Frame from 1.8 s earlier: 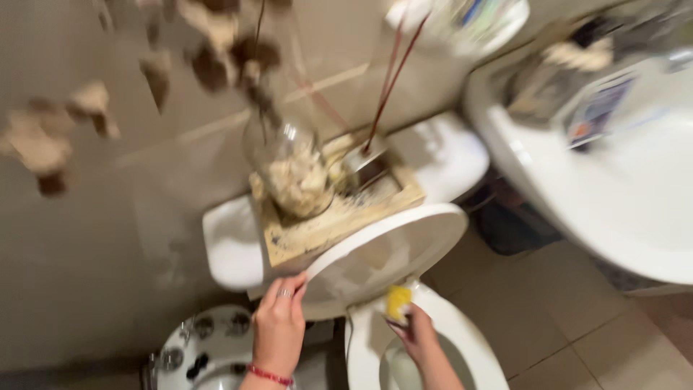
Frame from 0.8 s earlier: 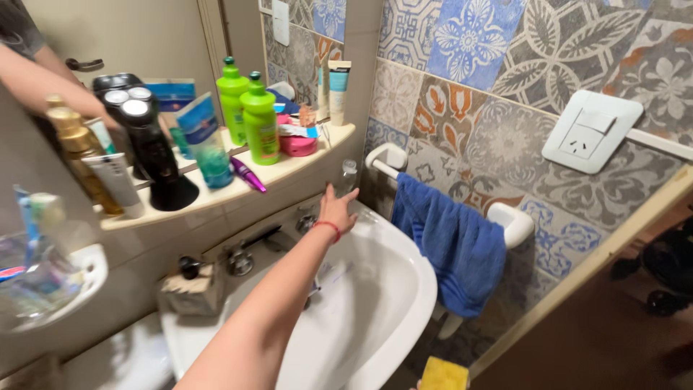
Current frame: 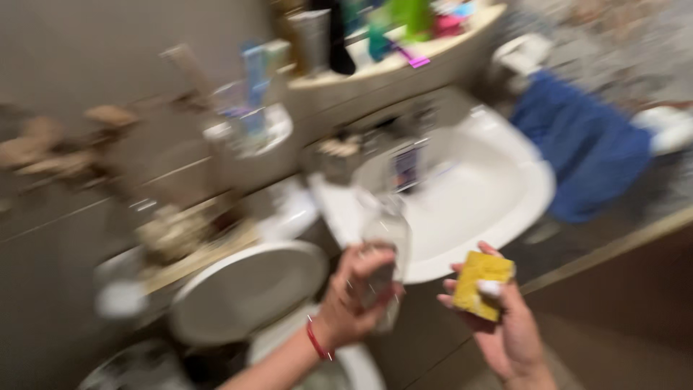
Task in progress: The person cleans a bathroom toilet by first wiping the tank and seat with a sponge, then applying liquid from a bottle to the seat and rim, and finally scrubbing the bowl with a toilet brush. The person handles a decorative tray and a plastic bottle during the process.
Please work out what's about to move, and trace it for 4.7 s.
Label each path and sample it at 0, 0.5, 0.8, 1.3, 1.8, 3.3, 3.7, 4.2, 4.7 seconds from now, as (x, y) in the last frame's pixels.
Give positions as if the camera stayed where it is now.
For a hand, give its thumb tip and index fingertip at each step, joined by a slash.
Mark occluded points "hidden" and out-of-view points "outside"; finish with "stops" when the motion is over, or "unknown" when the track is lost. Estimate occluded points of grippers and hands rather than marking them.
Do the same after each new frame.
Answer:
yellow sponge: (482, 286) (302, 385) (282, 386) (305, 346) (311, 296) hidden (279, 316) (264, 320) (253, 318)
clear plastic bottle: (384, 255) outside (202, 383) (227, 348) (254, 328) (253, 356) (239, 353) (224, 355) (214, 381)
left hand: (394, 291)/(384, 254) outside outside (241, 382)/(246, 354) (279, 344)/(269, 332) (278, 368)/(266, 359) (265, 367)/(255, 362) (249, 366)/(236, 359) outside/(218, 386)
right hand: (485, 287)/(481, 247) (310, 365)/(298, 358) (288, 361)/(276, 360) (315, 333)/(303, 336) (307, 302)/(304, 296) (308, 314)/(300, 305) (283, 333)/(277, 321) (267, 321)/(270, 313) (248, 321)/(255, 315)

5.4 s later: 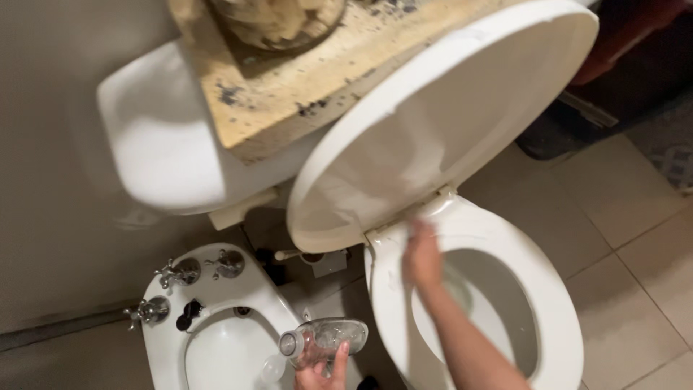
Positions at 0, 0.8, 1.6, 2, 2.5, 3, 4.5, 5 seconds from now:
yellow sponge: (418, 226) (403, 352) (422, 344) outside (442, 252) (413, 294) outside (514, 248)
clear plastic bottle: (326, 339) (326, 326) (362, 326) (377, 327) (371, 336) (373, 340) (360, 343) (363, 334)
left hand: (343, 347)/(311, 331) (346, 327)/(323, 319) (381, 331)/(349, 316) (395, 336)/(377, 318) (386, 342)/(368, 326) (388, 342)/(367, 327) (374, 344)/(350, 330) (376, 338)/(356, 321)
right hand: (421, 234)/(415, 225) (418, 372)/(400, 347) (417, 371)/(413, 335) outside/(494, 388) (444, 245)/(444, 239) (408, 303)/(413, 287) outside (491, 273)/(491, 246)

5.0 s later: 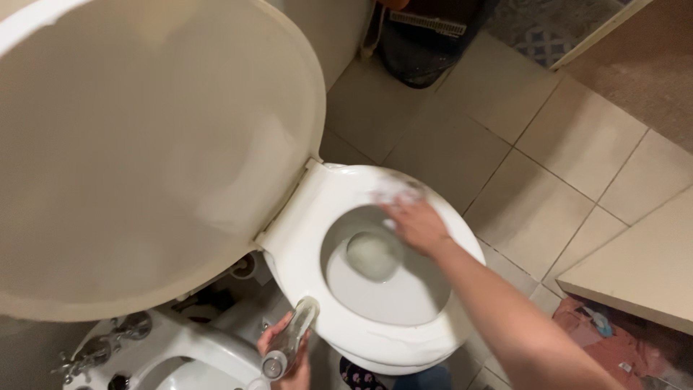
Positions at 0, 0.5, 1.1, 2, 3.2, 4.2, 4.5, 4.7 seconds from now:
yellow sponge: (401, 193) (481, 323) (504, 381) outside (131, 182) (353, 372) outside outside
clear plastic bottle: (291, 337) (272, 351) (261, 387) outside outside outside outside outside
white toilet seat: (379, 263) (379, 263) (379, 263) (385, 293) (33, 294) hidden hidden hidden
left hand: (308, 333)/(279, 328) (293, 351)/(258, 339) outside/(257, 371) (359, 387)/outside outside outside outside outside
right hand: (389, 226)/(380, 199) (458, 323)/(489, 318) (491, 331)/(475, 338) (488, 356)/(481, 362) (68, 30)/(88, 113) (375, 365)/(345, 375) (391, 355)/(356, 361) (396, 349)/(365, 344)

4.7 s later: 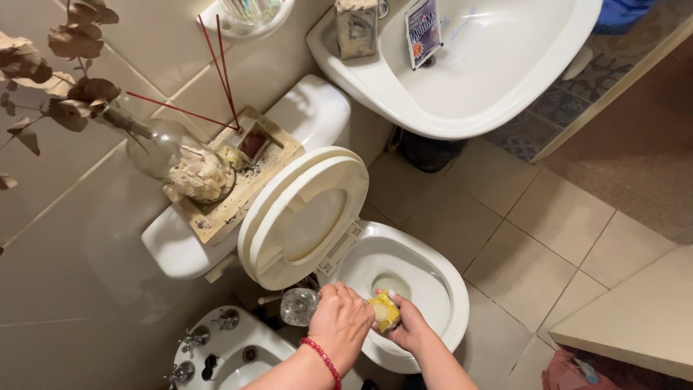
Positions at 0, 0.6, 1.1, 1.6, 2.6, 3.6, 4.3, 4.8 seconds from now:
yellow sponge: (384, 312) (381, 310) (384, 309) (417, 278) (410, 252) (342, 179) (375, 191) (359, 190)
clear plastic bottle: (305, 308) (291, 298) (341, 309) (450, 76) stops
white toilet seat: (310, 224) (310, 224) (310, 224) (310, 224) (322, 213) (297, 206) (300, 203) (304, 202)
white toilet lid: (297, 213) (297, 213) (297, 213) (297, 213) (305, 209) (298, 197) stops
left hand: (355, 317)/(345, 317) (340, 303)/(336, 307) (316, 326)/(321, 299) (457, 96)/(444, 56) (303, 208)/(314, 182) (273, 212)/(279, 185) stops
right hand: (392, 293)/(377, 291) (384, 296)/(376, 291) (388, 294)/(380, 290) (420, 265)/(408, 256) (421, 237)/(401, 241) (343, 179)/(340, 169) (378, 191)/(374, 185) (361, 181)/(357, 174)

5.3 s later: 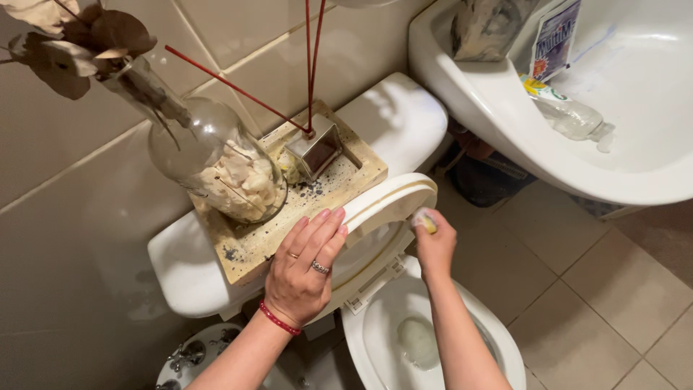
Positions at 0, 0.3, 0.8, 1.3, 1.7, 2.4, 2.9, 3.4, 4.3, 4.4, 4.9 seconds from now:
yellow sponge: (426, 222) (426, 226) (433, 217) (434, 214) (422, 225) (314, 313) (302, 298) (302, 307) (357, 273) (356, 274) (324, 294)
white toilet lid: (364, 230) (359, 231) (357, 222) (357, 224) (355, 226) (361, 243) (363, 248) (358, 248) (364, 250) (363, 249) (355, 250)
left hand: (323, 253)/(344, 223) (324, 252)/(343, 225) (325, 252)/(345, 220) (324, 254)/(344, 223) (324, 253)/(342, 223) (335, 250)/(356, 225) (335, 242)/(351, 229) (338, 241)/(350, 232) (335, 255)/(354, 237) (333, 257)/(352, 238) (326, 251)/(350, 235)
right hand: (417, 223)/(420, 214) (427, 224)/(432, 215) (421, 229)/(423, 213) (428, 231)/(421, 215) (422, 229)/(422, 217) (317, 314)/(328, 299) (312, 300)/(320, 294) (309, 307)/(315, 297) (326, 274)/(335, 257) (329, 277)/(339, 258) (314, 299)/(314, 287)

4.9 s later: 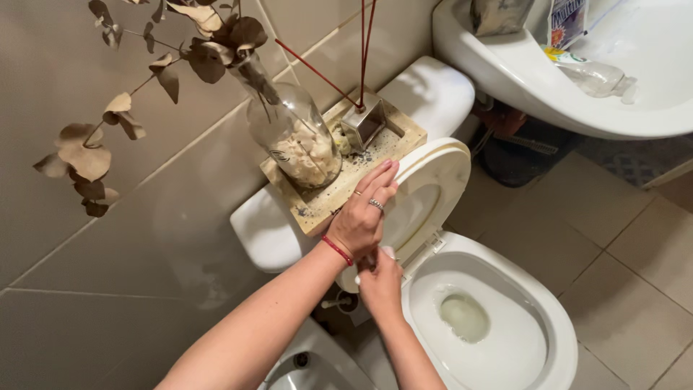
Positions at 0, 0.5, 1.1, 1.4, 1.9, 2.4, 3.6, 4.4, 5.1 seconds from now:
yellow sponge: (376, 258) (402, 224) (378, 274) (373, 269) (377, 269) (381, 260) (452, 179) (451, 172) (449, 173)
white toilet seat: (409, 213) (412, 218) (407, 214) (406, 213) (405, 211) (407, 211) (399, 211) (393, 205) (393, 206)
white toilet lid: (400, 202) (401, 207) (398, 204) (397, 203) (396, 201) (398, 201) (390, 200) (383, 196) (383, 196)
left hand: (375, 204)/(394, 185) (383, 212)/(392, 192) (386, 210)/(392, 185) (386, 211)/(391, 185) (386, 213)/(390, 184) (386, 213)/(390, 183) (378, 214)/(381, 187) stops
right hand: (367, 263)/(365, 253) (406, 227)/(405, 208) (380, 284)/(381, 265) (356, 275)/(362, 259) (358, 280)/(361, 263) (372, 275)/(364, 254) (457, 180)/(457, 175) (448, 172)/(444, 169) (441, 171)/(449, 167)

